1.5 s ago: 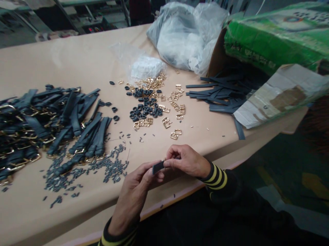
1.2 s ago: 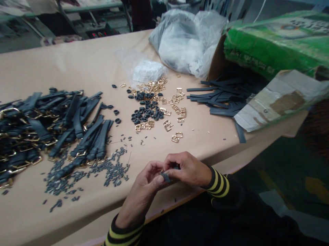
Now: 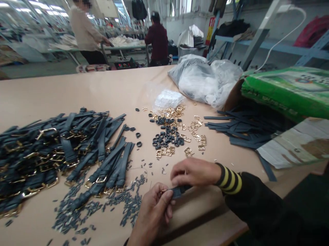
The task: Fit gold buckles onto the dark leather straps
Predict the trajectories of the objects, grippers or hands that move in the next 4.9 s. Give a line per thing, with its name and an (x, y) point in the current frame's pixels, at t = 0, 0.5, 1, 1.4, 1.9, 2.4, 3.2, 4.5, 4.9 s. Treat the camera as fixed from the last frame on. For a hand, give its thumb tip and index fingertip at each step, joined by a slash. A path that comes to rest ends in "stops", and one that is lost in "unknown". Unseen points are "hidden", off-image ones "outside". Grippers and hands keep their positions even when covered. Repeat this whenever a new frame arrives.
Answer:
dark leather strap: (179, 191) (179, 177) (187, 180) (192, 188) (194, 190) (196, 192) (204, 221) (204, 224) (201, 221)
gold buckle: (163, 193) (158, 191) (168, 202) (178, 211) (178, 214) (179, 216) (181, 224) (185, 226) (183, 226)
dark leather keeper loop: hidden hidden (185, 190) (191, 203) (190, 210) (191, 212) (203, 221) (204, 224) (200, 221)
left hand: (174, 190)/(171, 199) (165, 187)/(165, 195) (177, 199)/(177, 203) (186, 210)/(184, 213) (182, 210)/(184, 210) (190, 218)/(186, 212) (192, 224)/(189, 229) (201, 228)/(197, 231) (198, 225)/(195, 229)
right hand: (172, 178)/(173, 179) (164, 152)/(165, 150) (185, 198)/(188, 198) (192, 212)/(192, 210) (189, 221)/(195, 220) (191, 223)/(195, 222) (211, 232)/(216, 234) (208, 228)/(212, 233) (206, 228)/(215, 236)

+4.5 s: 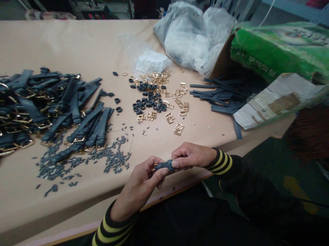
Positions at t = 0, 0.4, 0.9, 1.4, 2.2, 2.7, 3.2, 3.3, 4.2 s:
dark leather strap: (171, 165) (169, 165) (173, 165) (66, 122) hidden hidden hidden hidden hidden
pile of dark keeper loops: (150, 104) (150, 104) (150, 104) (150, 104) (150, 104) (150, 104) (150, 102) (154, 103) (166, 110)
dark leather strap: hidden hidden hidden hidden hidden hidden (201, 91) (200, 93) (167, 128)
left hand: (168, 168)/(165, 171) (166, 167)/(165, 171) (162, 168)/(165, 169) (51, 131)/(57, 135) (126, 90)/(122, 87) (121, 72)/(117, 71) (141, 100)/(141, 92) (148, 104)/(148, 96) (156, 122)/(159, 125)
right hand: (171, 165)/(177, 171) (172, 168)/(179, 173) (169, 174)/(176, 174) (175, 108)/(174, 111) (184, 105)/(183, 108) (184, 104)/(182, 106) (204, 90)/(203, 88) (203, 91)/(202, 89) (174, 126)/(174, 132)

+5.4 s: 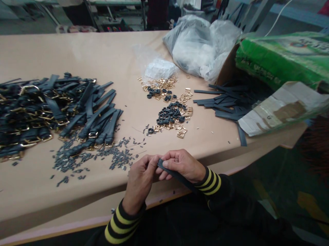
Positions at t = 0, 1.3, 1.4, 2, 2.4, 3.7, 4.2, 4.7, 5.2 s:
dark leather strap: (176, 175) (175, 170) (173, 163) (168, 143) (167, 146) (166, 151) (168, 151) (163, 151) (158, 152)
dark leather keeper loop: (151, 131) (151, 131) (151, 131) (148, 128) (154, 142) (160, 147) (163, 149) (164, 151) hidden
left hand: (159, 158)/(161, 162) (157, 156)/(155, 155) (160, 155)/(160, 155) (149, 132)/(150, 133) (154, 143)/(152, 148) (159, 154)/(156, 147) (161, 155)/(161, 148) (158, 155)/(158, 153) (167, 154)/(169, 153)
right hand: (162, 163)/(161, 164) (160, 159)/(162, 162) (162, 155)/(165, 159) (166, 144)/(167, 148) (166, 148)/(168, 155) (167, 151)/(164, 158) (169, 151)/(165, 160) (166, 152)/(165, 160) (163, 151)/(162, 149)

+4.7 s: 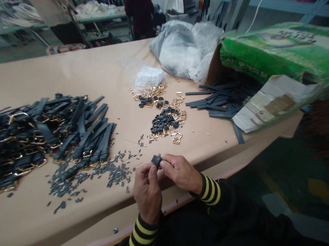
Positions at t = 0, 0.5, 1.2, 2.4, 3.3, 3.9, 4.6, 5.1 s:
dark leather strap: (158, 161) (154, 163) (169, 141) (163, 158) (165, 171) (160, 168) stops
gold buckle: (151, 137) (151, 137) (152, 135) (159, 163) (163, 171) (162, 171) (164, 171) (166, 171)
left hand: (154, 167)/(154, 164) (163, 164)/(166, 162) (152, 136)/(149, 137) (156, 164)/(157, 171) (164, 169)/(161, 186) (161, 169)/(163, 172) (166, 167)/(163, 171) unknown
right hand: (161, 163)/(162, 171) (157, 162)/(158, 159) (171, 142)/(172, 147) (166, 159)/(164, 159) (170, 173)/(165, 169) (167, 173)/(165, 174) (167, 170)/(168, 167) (165, 172)/(170, 171)

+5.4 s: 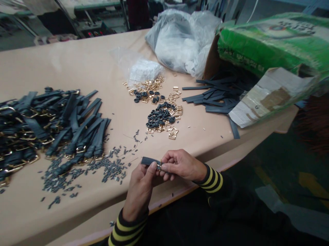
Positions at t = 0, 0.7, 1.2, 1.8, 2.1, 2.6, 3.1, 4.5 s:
dark leather strap: (155, 163) (153, 163) (157, 163) (160, 173) (165, 167) (158, 163) (164, 148) (166, 147)
dark leather keeper loop: hidden hidden hidden hidden hidden hidden (158, 150) (157, 158)
gold buckle: (159, 167) (159, 164) (162, 165) (156, 170) (151, 164) (149, 162) (141, 156) (147, 166)
dark leather keeper loop: hidden hidden hidden hidden hidden hidden (153, 122) (161, 156)
right hand: (158, 168)/(164, 169) (159, 166)/(163, 166) (160, 163)/(166, 164) (158, 180)/(166, 175) (158, 179)/(164, 173) (159, 165)/(162, 168) (155, 127)/(153, 125) (162, 158)/(159, 155)

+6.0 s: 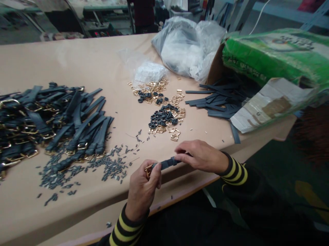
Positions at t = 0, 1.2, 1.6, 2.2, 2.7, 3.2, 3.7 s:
dark leather strap: (172, 161) (176, 163) (129, 141) (83, 120) (83, 112) stops
gold buckle: (149, 169) (159, 169) hidden hidden hidden hidden hidden
dark leather keeper loop: (174, 161) (169, 167) hidden hidden hidden hidden hidden
dark leather strap: (220, 114) (220, 114) (220, 114) (211, 119) (168, 152) (169, 174) (179, 156)
left hand: (159, 164)/(158, 170) (168, 168)/(168, 171) unknown
right hand: (176, 158)/(176, 155) (172, 173)/(175, 172) (174, 143)/(175, 139) (214, 119)/(211, 120) (172, 153)/(171, 153) (163, 171)/(161, 171) (190, 135)/(192, 135)

